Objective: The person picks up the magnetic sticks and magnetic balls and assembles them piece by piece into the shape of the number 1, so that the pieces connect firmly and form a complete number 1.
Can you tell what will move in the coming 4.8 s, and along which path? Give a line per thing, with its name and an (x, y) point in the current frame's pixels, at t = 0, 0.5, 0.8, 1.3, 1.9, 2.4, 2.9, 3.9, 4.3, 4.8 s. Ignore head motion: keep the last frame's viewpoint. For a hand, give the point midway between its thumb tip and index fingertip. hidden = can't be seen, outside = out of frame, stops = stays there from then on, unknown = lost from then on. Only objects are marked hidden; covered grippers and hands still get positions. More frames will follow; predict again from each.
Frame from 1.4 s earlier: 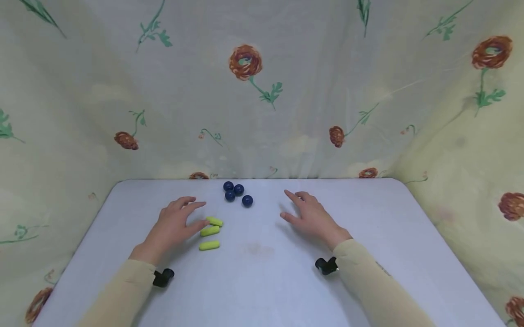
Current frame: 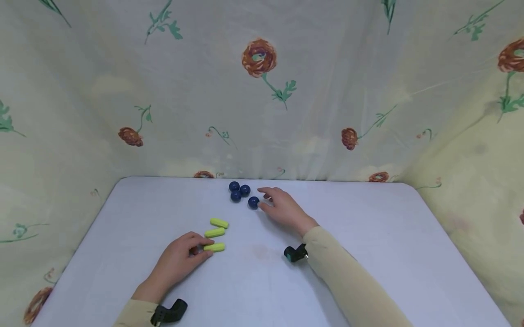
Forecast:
dark blue magnetic ball: (254, 203) (254, 202) (257, 204) (270, 207) (282, 221) (283, 225) stops
yellow-green magnetic stick: (215, 247) (215, 247) (215, 247) (215, 247) (215, 247) (215, 247) (215, 247) (215, 248) (232, 247) (256, 243)
left hand: (221, 244) (222, 244) (222, 244) (222, 244) (222, 244) (222, 244) (222, 244) (225, 245) (241, 244) (263, 240)
right hand: (263, 195) (256, 199) (259, 201) (272, 204) (285, 217) (286, 222) stops

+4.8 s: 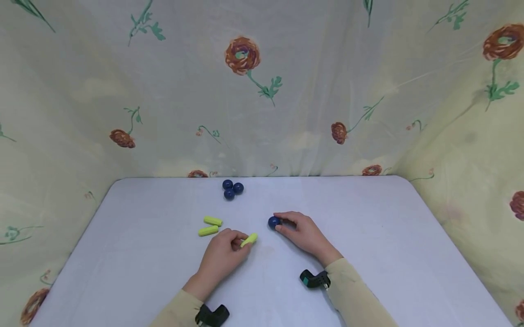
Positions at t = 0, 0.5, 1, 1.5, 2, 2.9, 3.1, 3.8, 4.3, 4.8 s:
yellow-green magnetic stick: (249, 240) (255, 237) (263, 234) (267, 233) stops
left hand: (256, 237) (262, 234) (269, 232) (271, 231) (273, 232) (274, 233) (274, 233) (247, 212) (232, 199) (232, 193)

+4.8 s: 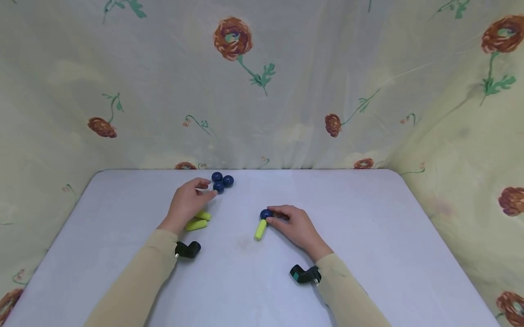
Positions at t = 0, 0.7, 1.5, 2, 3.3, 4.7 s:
dark blue magnetic ball: (219, 187) (218, 187) (217, 189) (218, 195) (225, 211) (240, 236)
left hand: (222, 187) (227, 185) (226, 189) (228, 193) (234, 208) (248, 232)

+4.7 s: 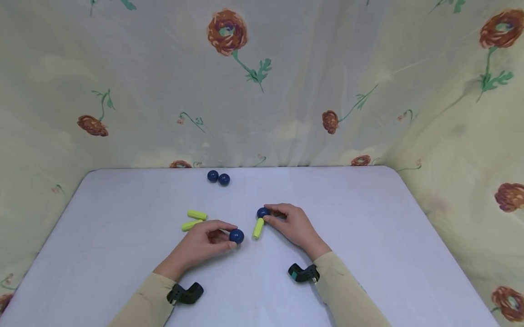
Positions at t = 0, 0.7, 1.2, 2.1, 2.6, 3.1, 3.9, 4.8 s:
dark blue magnetic ball: (237, 236) (241, 243) (242, 245) (247, 245) (251, 243) stops
left hand: (245, 231) (247, 238) (249, 241) (252, 240) (255, 238) stops

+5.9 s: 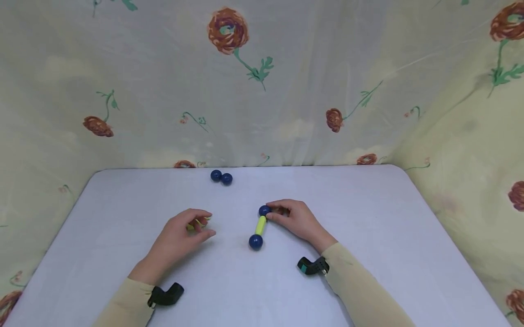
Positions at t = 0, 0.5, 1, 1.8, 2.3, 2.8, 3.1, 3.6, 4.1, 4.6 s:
yellow-green magnetic stick: (194, 225) (194, 225) (194, 225) (194, 225) (194, 227) (213, 237) (220, 241) (231, 248) (241, 251) (247, 251)
left hand: (222, 221) (206, 220) (206, 221) (205, 222) (206, 224) (224, 232) (231, 237) (241, 243) (251, 248) (255, 247)

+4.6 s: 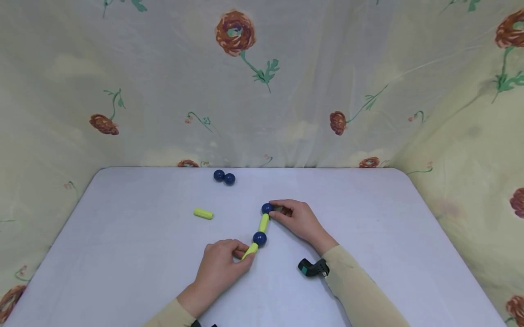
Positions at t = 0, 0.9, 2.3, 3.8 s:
yellow-green magnetic stick: (264, 223) (264, 223) (265, 221) (267, 212)
dark blue magnetic ball: (260, 238) (259, 238) (259, 237) (261, 227)
yellow-green magnetic stick: (250, 252) (250, 251) (250, 250) (254, 241)
right hand: (275, 206) (278, 206) (265, 232) (267, 223)

